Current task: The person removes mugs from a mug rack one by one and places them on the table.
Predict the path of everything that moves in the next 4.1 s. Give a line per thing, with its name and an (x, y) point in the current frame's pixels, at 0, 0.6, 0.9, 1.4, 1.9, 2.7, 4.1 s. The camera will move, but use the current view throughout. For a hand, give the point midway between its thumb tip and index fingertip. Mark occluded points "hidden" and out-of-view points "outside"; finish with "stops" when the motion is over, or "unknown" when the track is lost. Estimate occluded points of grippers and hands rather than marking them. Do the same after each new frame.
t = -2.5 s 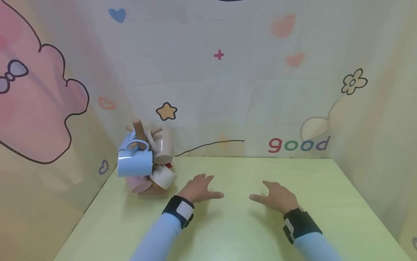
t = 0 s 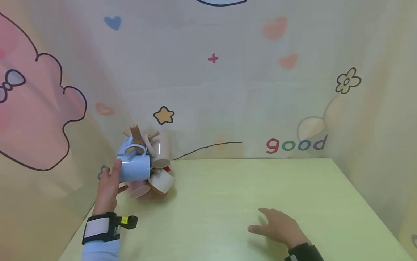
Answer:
light blue mug: (134, 167) (134, 167) (132, 168) (138, 171) (187, 181) (231, 203) (268, 205)
left hand: (122, 162) (131, 161) (127, 162) (131, 160) (184, 167) (235, 193) (209, 199)
right hand: (254, 214) (255, 215) (255, 216) (254, 216) (253, 211) (242, 208) (278, 211)

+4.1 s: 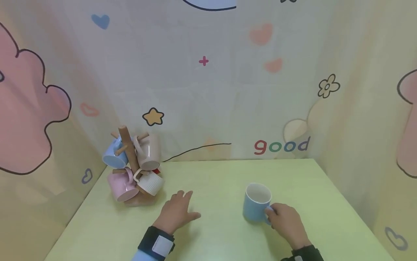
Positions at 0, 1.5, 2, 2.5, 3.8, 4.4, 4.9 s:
light blue mug: (257, 204) hidden hidden hidden (318, 212) stops
left hand: (200, 200) (184, 206) (181, 204) (179, 204) (158, 161) (135, 136) (133, 140)

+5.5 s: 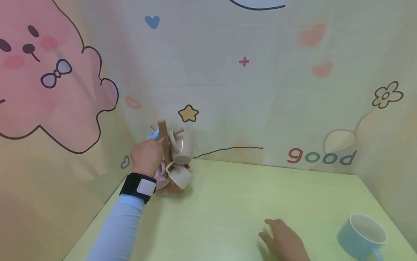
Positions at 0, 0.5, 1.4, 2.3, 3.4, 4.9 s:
light blue mug: (153, 136) (153, 139) (157, 153) (157, 153) (158, 154) (168, 159)
wooden mug rack with hanging mugs: (167, 157) (170, 159) (173, 159) (173, 159) (173, 160) (179, 160)
left hand: (164, 147) (173, 148) (158, 133) (163, 135) (162, 137) (169, 142)
right hand: (261, 221) (265, 222) (271, 224) (277, 225) stops

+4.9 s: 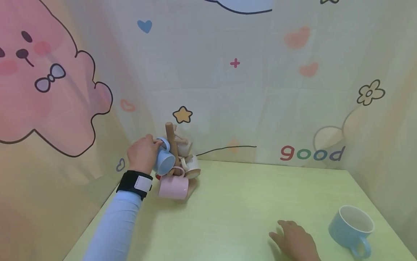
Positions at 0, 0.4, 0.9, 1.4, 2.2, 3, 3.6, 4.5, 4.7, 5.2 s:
light blue mug: (164, 159) (166, 162) (167, 162) (163, 161) (162, 160) (163, 161) (161, 160) (155, 163) (160, 164) (184, 169)
left hand: (164, 143) (166, 144) (167, 144) (158, 141) (155, 150) (161, 149) (157, 149) (153, 148) (160, 149) (184, 153)

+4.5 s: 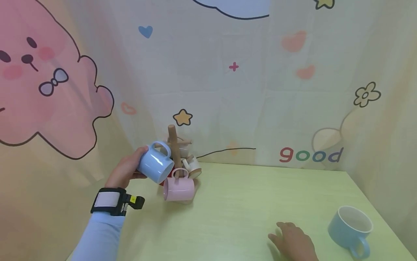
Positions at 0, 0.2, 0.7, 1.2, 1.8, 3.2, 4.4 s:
light blue mug: (156, 165) (161, 166) (184, 171) (200, 176) (212, 185) (242, 207) (250, 214)
left hand: (154, 150) (160, 151) (184, 155) (202, 160) (216, 169) (246, 196) (256, 200)
right hand: (272, 224) (272, 223) (273, 223) (275, 222) (275, 221) (259, 215) (260, 219)

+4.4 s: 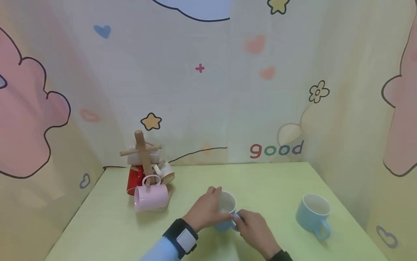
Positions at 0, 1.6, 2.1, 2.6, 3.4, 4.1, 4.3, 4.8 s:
light blue mug: (225, 212) hidden hidden hidden (283, 207) stops
left hand: (229, 197) (192, 207) stops

